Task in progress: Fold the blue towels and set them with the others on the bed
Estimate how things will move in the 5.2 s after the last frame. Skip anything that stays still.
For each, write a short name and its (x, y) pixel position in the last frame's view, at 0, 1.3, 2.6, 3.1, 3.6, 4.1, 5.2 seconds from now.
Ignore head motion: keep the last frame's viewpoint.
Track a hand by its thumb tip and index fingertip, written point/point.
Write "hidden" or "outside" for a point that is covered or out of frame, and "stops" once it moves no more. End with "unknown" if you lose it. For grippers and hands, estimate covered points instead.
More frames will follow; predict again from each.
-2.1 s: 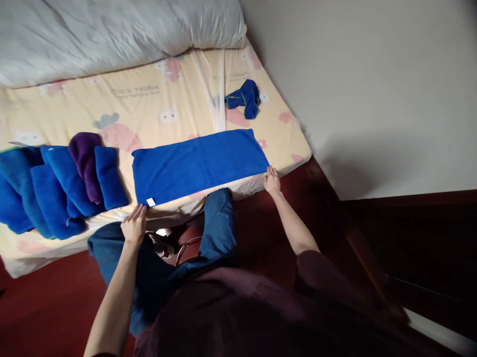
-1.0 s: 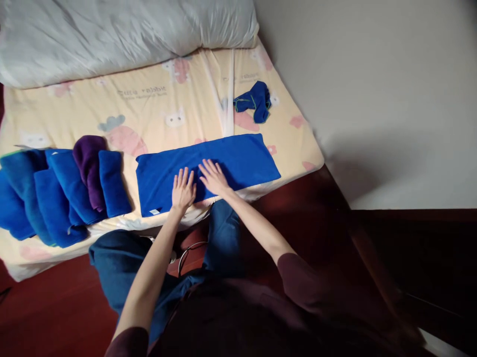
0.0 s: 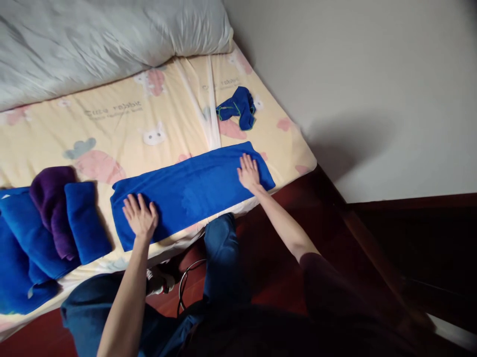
left hand: (154, 202)/(139, 193) (114, 183)/(116, 179) (134, 192)/(119, 184) (140, 231)/(127, 219) (140, 237)/(125, 225) (143, 253)/(144, 243) (143, 252)/(148, 250)
right hand: (237, 167)/(240, 156) (243, 150)/(247, 140) (241, 151)/(246, 140) (248, 175)/(251, 163) (254, 172)/(258, 162) (267, 168)/(267, 164) (268, 175)/(269, 176)

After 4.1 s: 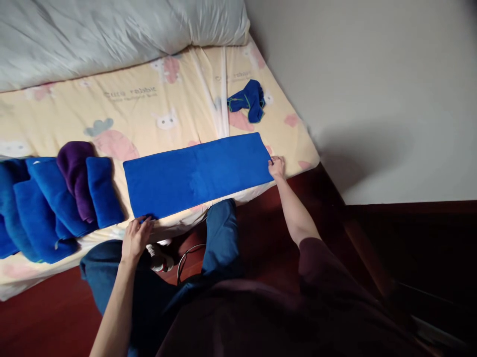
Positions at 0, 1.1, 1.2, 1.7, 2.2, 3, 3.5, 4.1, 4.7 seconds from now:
left hand: (152, 225)/(153, 217) (152, 224)/(156, 224) (151, 226)/(156, 226) (143, 208)/(146, 207) (122, 169)/(125, 166) (122, 166)/(122, 165) (141, 173)/(137, 163) (170, 190)/(163, 176) (175, 170)/(165, 159)
right hand: (271, 161)/(271, 158) (271, 168)/(272, 169) (272, 168)/(272, 169) (273, 166)/(271, 169) (272, 167)/(270, 168) (272, 167)/(271, 167) (272, 167)/(270, 166) (256, 159)/(258, 150) (235, 143)/(241, 136)

